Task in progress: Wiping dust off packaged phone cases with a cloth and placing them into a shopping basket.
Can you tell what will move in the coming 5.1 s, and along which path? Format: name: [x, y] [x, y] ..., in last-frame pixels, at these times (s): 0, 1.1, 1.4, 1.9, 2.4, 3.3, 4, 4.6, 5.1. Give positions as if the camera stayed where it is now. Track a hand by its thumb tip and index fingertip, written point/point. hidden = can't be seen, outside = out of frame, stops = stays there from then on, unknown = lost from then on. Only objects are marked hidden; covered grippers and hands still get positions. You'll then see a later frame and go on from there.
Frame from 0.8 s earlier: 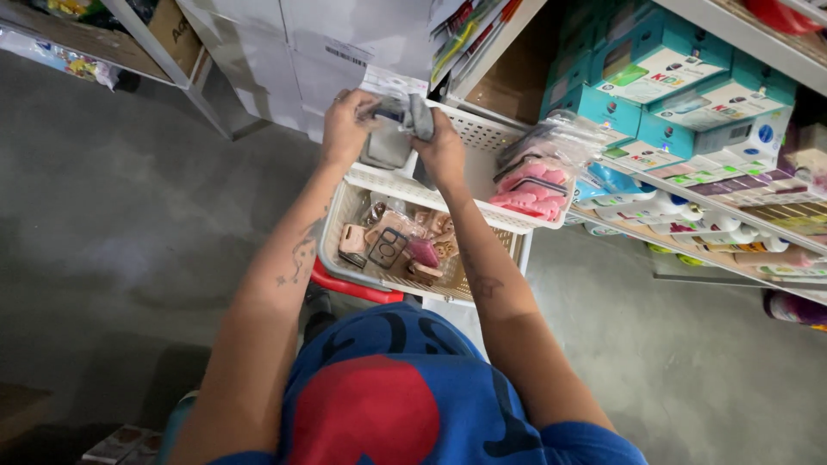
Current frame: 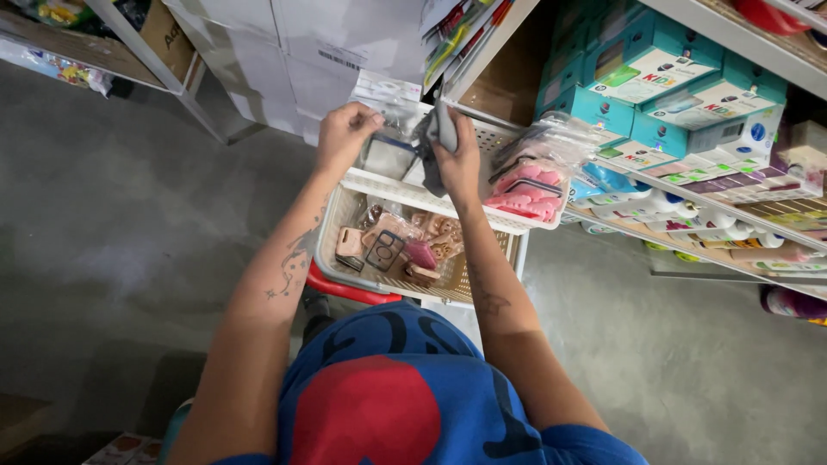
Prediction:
gray cloth: [435, 145] [427, 143] [395, 145] [470, 114] [443, 135] [446, 140] [423, 133] [391, 163] [403, 170]
packaged clear phone case with dark rim: [390, 142] [372, 151] [384, 139] [424, 160] [440, 126] [411, 171] [402, 161] [382, 156] [385, 170]
left hand: [380, 118]/[377, 119] [375, 149]/[367, 78] [346, 118]/[405, 113] [412, 152]/[416, 147] [426, 163]/[429, 118] [401, 102]/[407, 105] [394, 133]/[396, 105] [371, 159]/[363, 140] [379, 176]/[366, 147]
right hand: [436, 140]/[447, 110] [429, 127]/[430, 110] [403, 179]/[431, 119] [470, 112]/[479, 98] [424, 143]/[468, 89] [422, 151]/[458, 95] [439, 146]/[429, 89] [401, 180]/[389, 147] [420, 186]/[411, 143]

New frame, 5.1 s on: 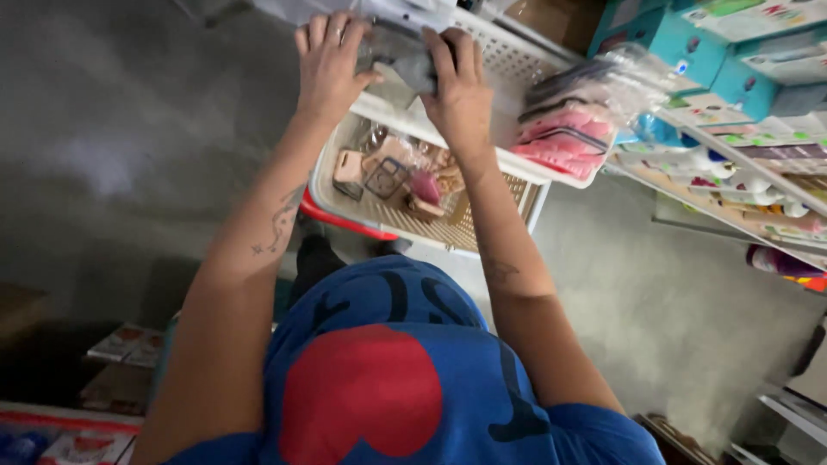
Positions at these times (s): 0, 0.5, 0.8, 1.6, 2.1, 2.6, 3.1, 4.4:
gray cloth: [413, 70] [427, 168] [407, 185] [407, 214] [386, 241] [391, 147] [433, 97] [366, 123]
packaged clear phone case with dark rim: [392, 65] [377, 53] [369, 47] stops
packaged phone case with dark frame: [385, 177] [385, 177] [385, 177] [374, 183] [370, 169] [436, 72] [440, 23] [428, 58]
right hand: [432, 93]/[427, 32] [424, 175]/[418, 142] [410, 195]/[399, 174] [389, 194]/[395, 187] [404, 209]/[391, 201] [357, 187]/[365, 106] [363, 115]/[406, 29] [343, 130]/[373, 44]

